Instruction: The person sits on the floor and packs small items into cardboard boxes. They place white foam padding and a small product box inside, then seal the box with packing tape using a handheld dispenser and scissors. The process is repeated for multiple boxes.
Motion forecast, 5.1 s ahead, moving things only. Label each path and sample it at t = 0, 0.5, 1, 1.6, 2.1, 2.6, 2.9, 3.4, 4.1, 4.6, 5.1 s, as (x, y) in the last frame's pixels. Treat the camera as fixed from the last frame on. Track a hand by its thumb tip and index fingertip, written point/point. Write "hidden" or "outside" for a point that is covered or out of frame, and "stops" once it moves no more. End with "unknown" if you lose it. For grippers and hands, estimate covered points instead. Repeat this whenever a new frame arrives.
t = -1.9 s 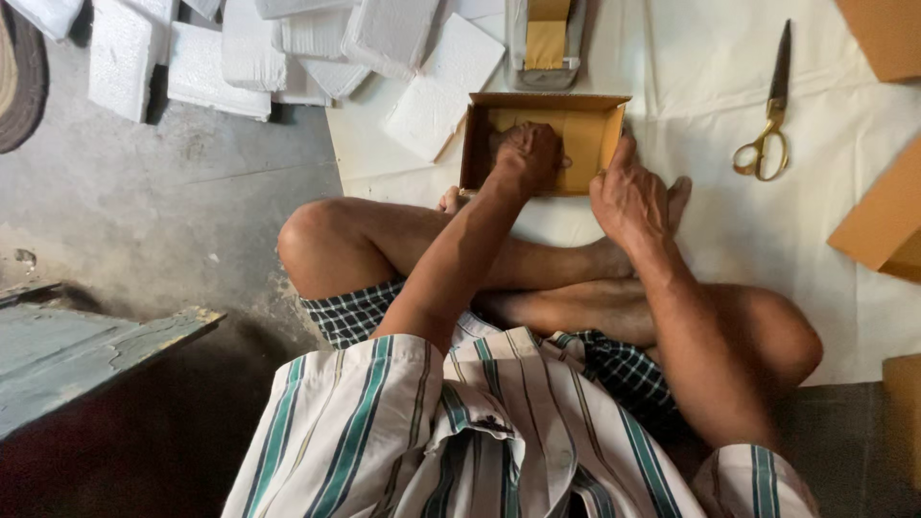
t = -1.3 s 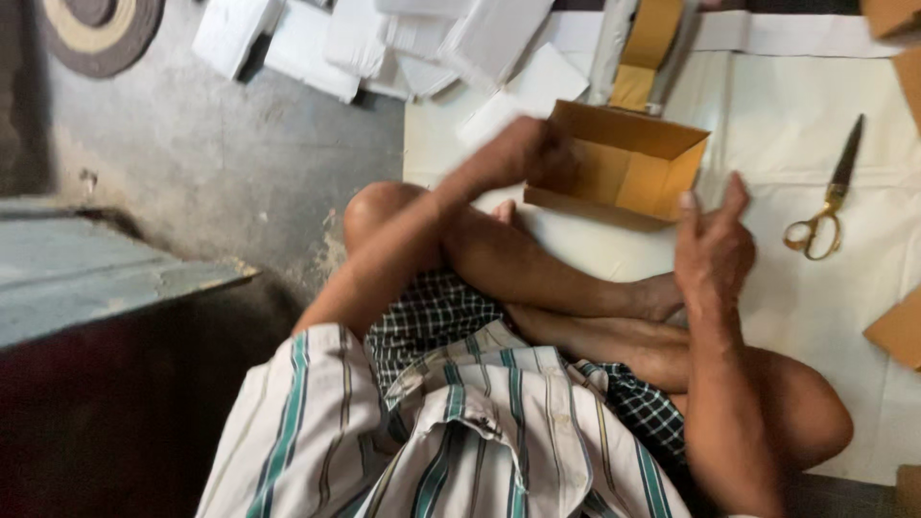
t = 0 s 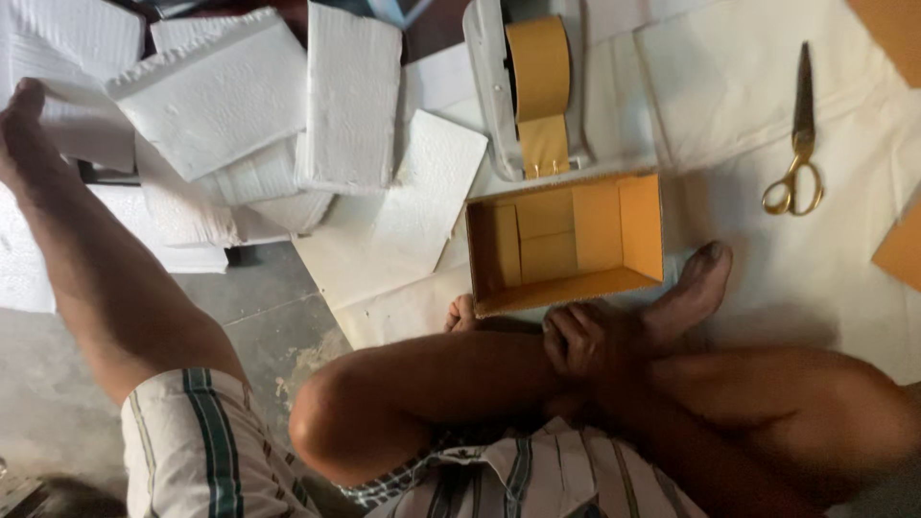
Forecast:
small brown cardboard box: (564, 242) (564, 242) (564, 242) (614, 233) (573, 236) (583, 238) (591, 241) (575, 221) (570, 224) (558, 227) (553, 228)
white foam sheet: (83, 124) outside (389, 172) (583, 244) (571, 213) (569, 215) (578, 246) (563, 226) stops
black printed product box: hidden hidden hidden hidden hidden hidden hidden hidden (619, 233) (545, 210) (561, 218)
left hand: (22, 73)/(39, 79) outside (335, 205)/(327, 175) (535, 231)/(503, 182) (513, 213)/(520, 177) (574, 239)/(582, 161) (592, 228)/(590, 194) outside (561, 232)/(590, 198) (547, 217)/(577, 180) (563, 222)/(585, 166)
right hand: (549, 339)/(552, 327) (557, 294)/(568, 296) (564, 300)/(574, 307) (628, 295)/(643, 279) (612, 289)/(618, 281) (618, 296)/(624, 291) (636, 295)/(638, 297) (617, 284)/(620, 269) (609, 268)/(613, 256) (604, 275)/(613, 263) (606, 273)/(613, 265)

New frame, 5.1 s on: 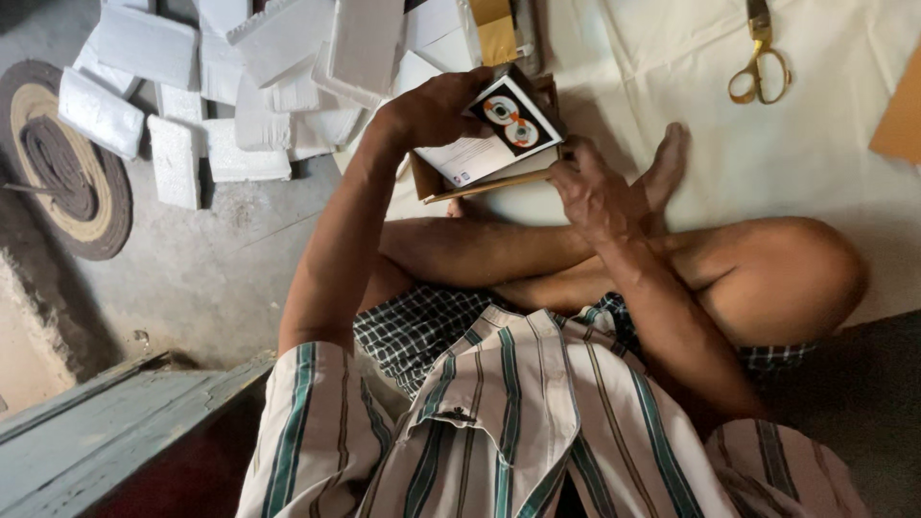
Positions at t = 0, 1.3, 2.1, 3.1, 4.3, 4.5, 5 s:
small brown cardboard box: (486, 144) (471, 142) (484, 133) (463, 132) (451, 122) (476, 120) (488, 110)
black printed product box: (489, 132) (473, 146) (508, 105) (557, 254) (525, 166) (404, 130) (425, 134)
left hand: (489, 134)/(500, 81) (491, 107)/(493, 79) (502, 103)/(490, 81) (651, 269)/(651, 210) (406, 132)/(361, 117) (421, 141)/(406, 115) (455, 153)/(422, 111)
right hand: (548, 181)/(551, 170) (551, 173)/(546, 160) (551, 161)/(563, 137) (693, 188)/(684, 189) (646, 208)/(595, 121) (538, 144)/(477, 91) (510, 158)/(464, 126)

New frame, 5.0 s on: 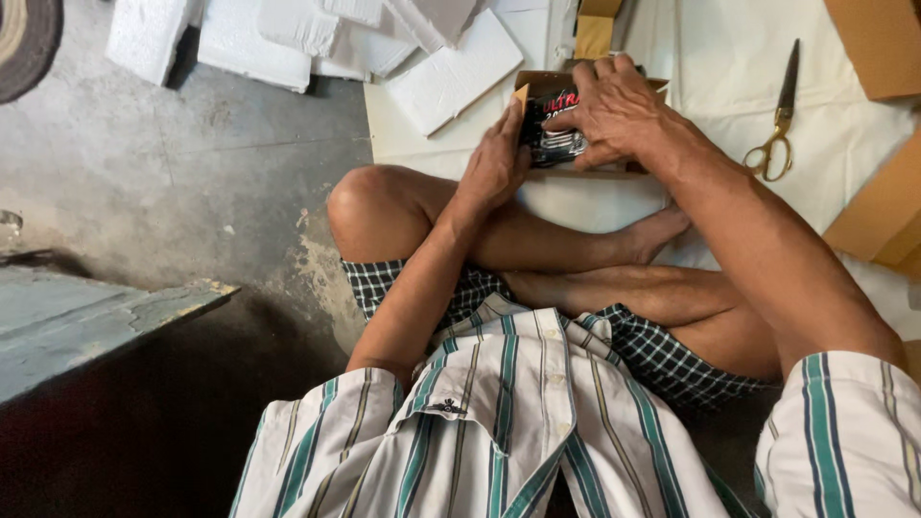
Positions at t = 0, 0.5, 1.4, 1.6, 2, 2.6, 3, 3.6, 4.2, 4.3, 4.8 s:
small brown cardboard box: (590, 124) (585, 128) (602, 136) (599, 146) (584, 139) (581, 137) (585, 145) (595, 139) (602, 150) stops
black printed product box: (573, 127) (599, 138) (668, 132) (665, 134) (625, 142) (611, 146) (644, 145) stops
left hand: (524, 150)/(511, 99) (556, 145)/(563, 114) (595, 178)/(658, 116) (590, 195)/(647, 110) (587, 167)/(623, 120) (595, 158)/(634, 137) (547, 146)/(525, 143) (574, 131)/(567, 93) (532, 150)/(552, 91) (533, 142)/(537, 103) (539, 149)/(570, 110)
right hand: (580, 174)/(545, 129) (594, 171)/(575, 134) (658, 154)/(679, 160) (662, 157)/(677, 166) (647, 159)/(664, 156) (645, 149)/(653, 151) (652, 138)/(652, 140) (614, 166)/(620, 166) (628, 158)/(639, 190) (626, 160)/(640, 192) (640, 171)/(634, 117)

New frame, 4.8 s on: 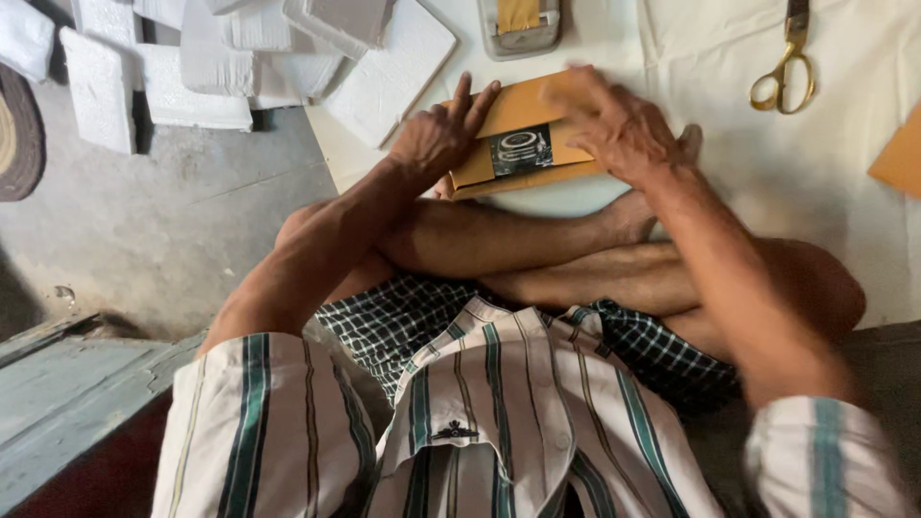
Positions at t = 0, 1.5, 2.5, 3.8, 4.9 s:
small brown cardboard box: (524, 134) (522, 130) (527, 126) (541, 231) (540, 128)
brown packing tape roll: (518, 13) (518, 13) (518, 13) (518, 13) outside
left hand: (473, 134)/(492, 86) (561, 179)/(537, 71) (576, 128)/(524, 75) (537, 188)/(517, 159) (530, 77)/(504, 44)
right hand: (584, 137)/(555, 82) (549, 93)/(563, 69) (571, 148)/(559, 158) (548, 206)/(551, 159) outside

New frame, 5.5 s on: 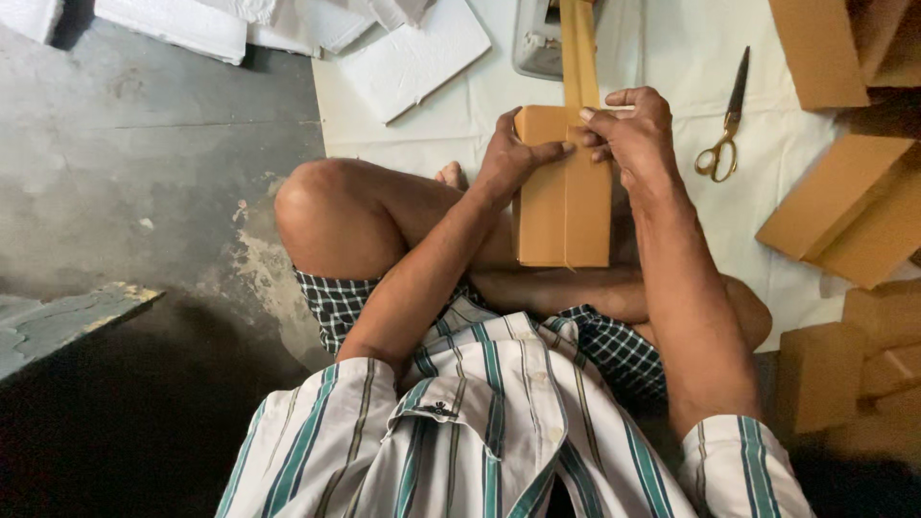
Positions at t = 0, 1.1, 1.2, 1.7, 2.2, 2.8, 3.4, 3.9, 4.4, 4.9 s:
small brown cardboard box: (563, 187) (569, 188) (568, 186) (567, 188) (564, 193) (573, 180) (580, 136) (568, 140) (573, 158) (570, 161)
brown packing tape roll: (578, 43) (572, 58) (570, 60) (570, 67) (566, 65) outside outside (657, 10) (674, 4) (652, 35)
left hand: (563, 149)/(524, 114) (572, 151)/(527, 108) (573, 151)/(527, 109) (574, 152)/(532, 112) (570, 154)/(533, 124) (476, 53)/(536, 86) outside/(568, 47) (548, 100)/(538, 104) (538, 125)/(543, 127) (536, 123)/(544, 127)
right hand: (585, 112)/(608, 101) (586, 120)/(596, 125) (586, 120)/(597, 126) (584, 120)/(593, 127) (571, 139)/(631, 132) (576, 124)/(579, 114) (576, 122)/(620, 87) (543, 166)/(601, 113) (562, 155)/(587, 140) (560, 143)/(591, 140)

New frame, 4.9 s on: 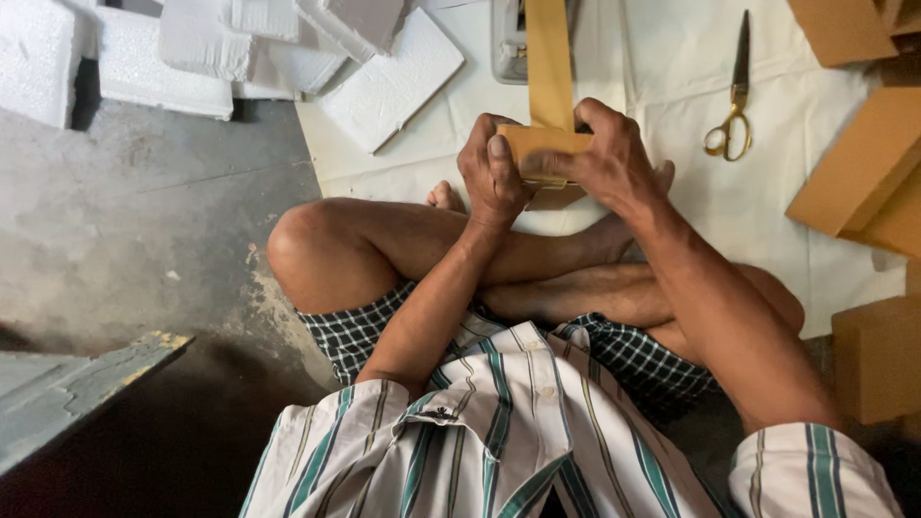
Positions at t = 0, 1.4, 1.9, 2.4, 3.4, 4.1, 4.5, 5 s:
small brown cardboard box: (547, 161) (549, 215) (541, 206) (538, 198) stops
brown packing tape roll: (547, 40) (550, 20) (539, 34) (532, 59) (531, 68) (537, 77) (540, 85) (537, 86)
left hand: (499, 131)/(517, 131) (517, 97)/(543, 92) (518, 126)/(516, 132) (495, 97)/(514, 132) (514, 95)/(515, 111) (533, 104)/(518, 125) (531, 105)/(516, 129) (531, 111)/(524, 124)
right hand: (532, 146)/(571, 136) (578, 180)/(560, 160) (585, 208)/(576, 147) (578, 174)/(584, 135) (581, 172)/(589, 133) (492, 270)/(542, 191) (487, 229)/(538, 149) (474, 221)/(537, 136)

